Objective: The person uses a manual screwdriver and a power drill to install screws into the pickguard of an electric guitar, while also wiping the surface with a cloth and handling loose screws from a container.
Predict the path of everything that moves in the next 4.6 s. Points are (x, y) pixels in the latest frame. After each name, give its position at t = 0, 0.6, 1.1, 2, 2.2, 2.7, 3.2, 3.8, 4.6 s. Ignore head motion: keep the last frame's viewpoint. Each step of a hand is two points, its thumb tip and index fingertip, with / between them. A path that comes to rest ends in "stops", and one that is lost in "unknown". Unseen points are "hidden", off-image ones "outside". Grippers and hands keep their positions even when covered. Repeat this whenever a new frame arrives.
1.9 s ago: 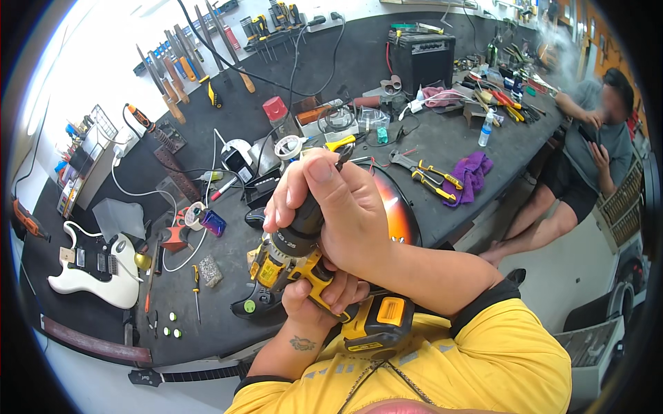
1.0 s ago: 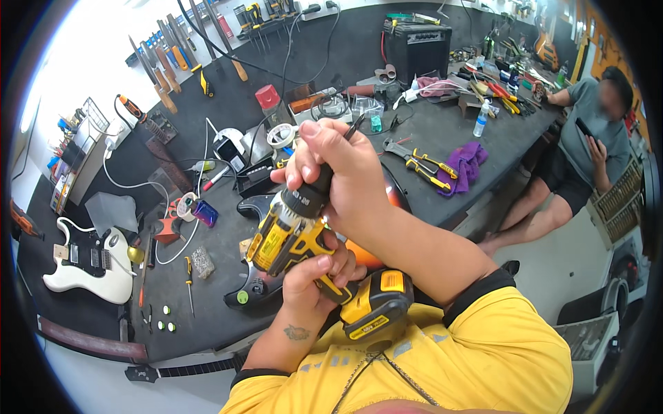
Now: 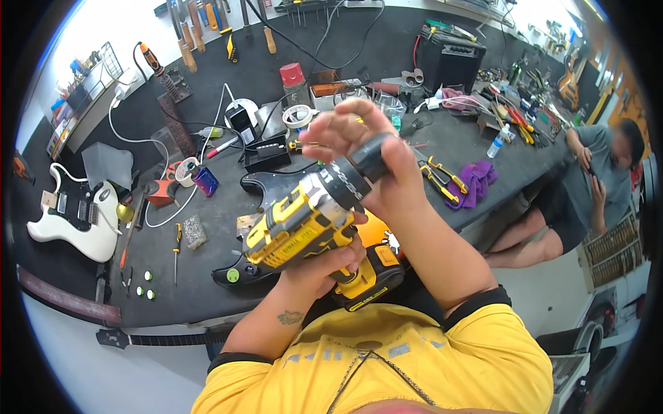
yellow and black cordless drill: (314, 223) (362, 253) (336, 244) (398, 79) (370, 64) (355, 61) (344, 76) (333, 103) (333, 107)
left hand: (349, 255)/(359, 220) (342, 287)/(384, 271) (377, 274)/(382, 244) (358, 29)/(351, 18) (331, 50)/(353, 52) (312, 139)/(320, 132) (326, 162)/(330, 157) stops
right hand: (386, 135)/(342, 114) (383, 265)/(330, 239) (420, 147)/(410, 181) (387, 69)/(391, 70) (383, 108)/(379, 77) (386, 68)/(398, 19) (370, 79)/(385, 30) (361, 91)/(373, 49) (359, 101)/(367, 68)

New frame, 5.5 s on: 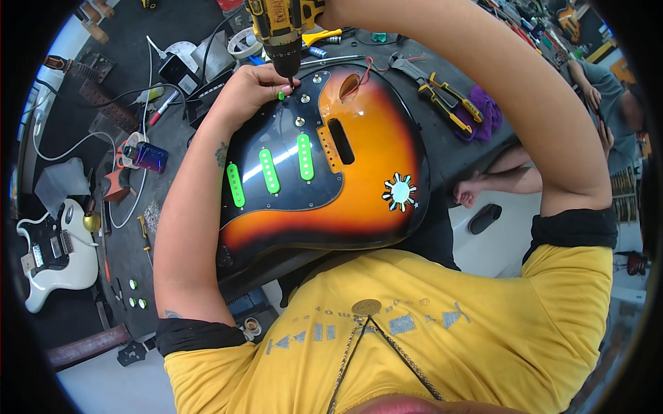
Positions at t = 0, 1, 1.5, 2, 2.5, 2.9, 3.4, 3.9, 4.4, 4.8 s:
yellow and black cordless drill: (284, 21) (285, 19) (281, 21) (277, 21) (264, 13) (282, 17) (284, 20) outside (249, 8) (243, 17)
right hand: (336, 7)/outside (334, 6)/outside (332, 0)/outside (331, 2)/outside outside (326, 4)/outside outside outside outside outside

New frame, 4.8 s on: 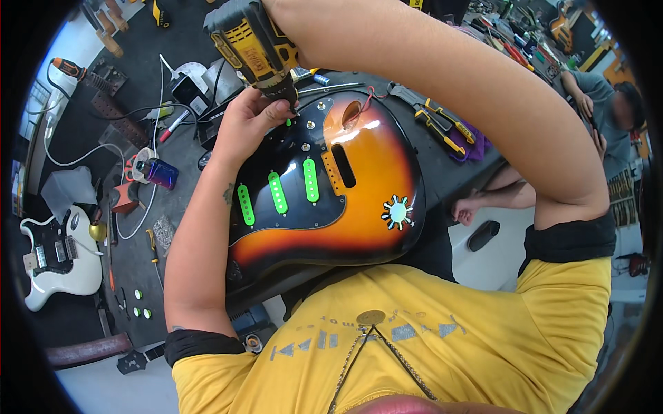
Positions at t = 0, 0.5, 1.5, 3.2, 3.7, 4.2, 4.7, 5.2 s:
yellow and black cordless drill: (255, 47) (257, 55) (256, 51) (283, 43) (277, 43) (276, 43) (274, 44) (270, 46)
left hand: (284, 101)/(285, 91) (291, 107)/(289, 96) (287, 104)/(286, 93) (292, 99)/(290, 86) (293, 104)/(291, 86) (285, 92)/(283, 73) (287, 59)/(284, 40) (287, 60)/(285, 41)
right hand: (304, 30)/outside (305, 34)/(294, 2) (305, 31)/outside (326, 28)/outside (325, 30)/(322, 0) (323, 33)/(320, 2) (320, 34)/(317, 2) (318, 29)/outside

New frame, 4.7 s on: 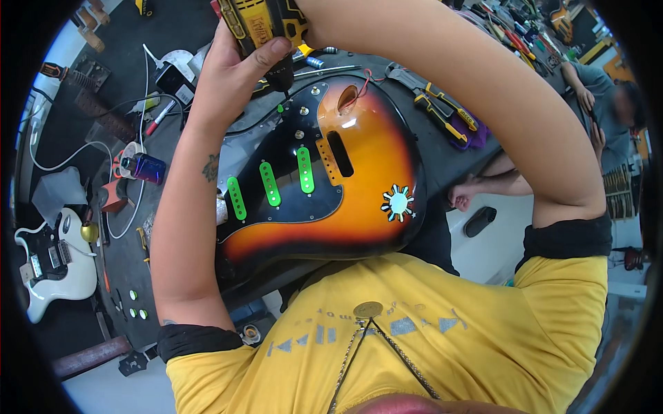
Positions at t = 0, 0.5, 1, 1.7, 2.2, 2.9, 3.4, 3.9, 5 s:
yellow and black cordless drill: (263, 25) (259, 26) (259, 23) (264, 25) (282, 14) (278, 16) (273, 18) (269, 22) (264, 23)
left hand: (278, 40)/(274, 21) (278, 41)/(276, 21) (295, 35)/(286, 21) (292, 36)/(283, 22) (243, 30)/(281, 14) (242, 25)/(280, 10) (309, 53)/(287, 18) (306, 56)/(285, 22) (301, 51)/(284, 25)
right hand: (315, 13)/outside (313, 7)/outside (315, 20)/outside (314, 20)/outside (314, 19)/outside (321, 21)/outside (317, 10)/outside (312, 12)/outside (309, 1)/outside

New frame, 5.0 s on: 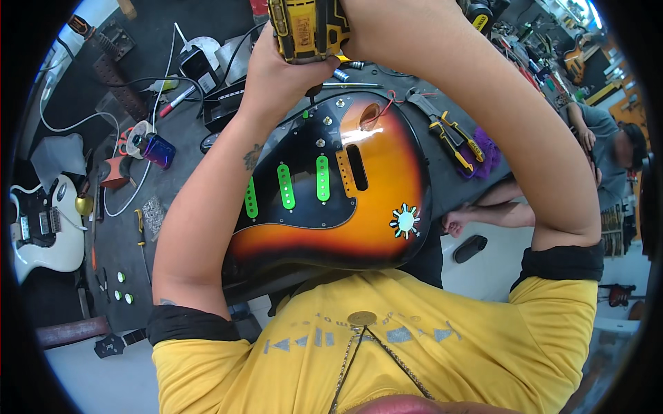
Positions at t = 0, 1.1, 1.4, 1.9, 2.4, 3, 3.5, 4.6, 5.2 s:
yellow and black cordless drill: (308, 29) (307, 29) (308, 34) (308, 35) (307, 35) (310, 35) (308, 37) (295, 41) (290, 44)
left hand: (335, 63)/(323, 35) (337, 64)/(325, 35) (336, 64)/(331, 42) (337, 68)/(325, 40) (339, 69)/(325, 39) (340, 70)/(323, 38) (340, 68)/(324, 39) (332, 72)/(325, 50) (330, 75)/(318, 50)
right hand: (357, 18)/outside (360, 22)/outside (360, 27)/outside (359, 23)/outside (362, 26)/outside (362, 26)/outside (361, 29)/outside (349, 22)/outside (345, 26)/outside

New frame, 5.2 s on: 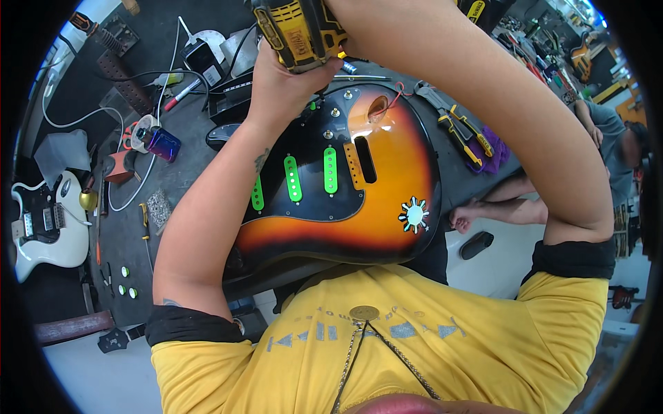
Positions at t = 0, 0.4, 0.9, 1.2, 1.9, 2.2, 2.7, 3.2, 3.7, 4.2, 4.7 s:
yellow and black cordless drill: (298, 34) (301, 34) (303, 35) (305, 35) (294, 43) (296, 41) (301, 41) (308, 38) (315, 35) (297, 32) (498, 23)
left hand: (339, 66)/(327, 41) (341, 66)/(331, 42) (342, 65)/(332, 42) (343, 65)/(333, 42) (338, 72)/(322, 47) (338, 72)/(323, 47) (339, 70)/(326, 47) (342, 65)/(327, 41) (348, 61)/(344, 44) (340, 61)/(335, 46) (316, 73)/(318, 67)
right hand: (355, 16)/outside (355, 13)/outside (359, 9)/outside (360, 9)/outside (354, 21)/outside (358, 18)/outside (360, 19)/outside (364, 16)/outside (370, 18)/outside (352, 14)/outside (491, 38)/(506, 26)

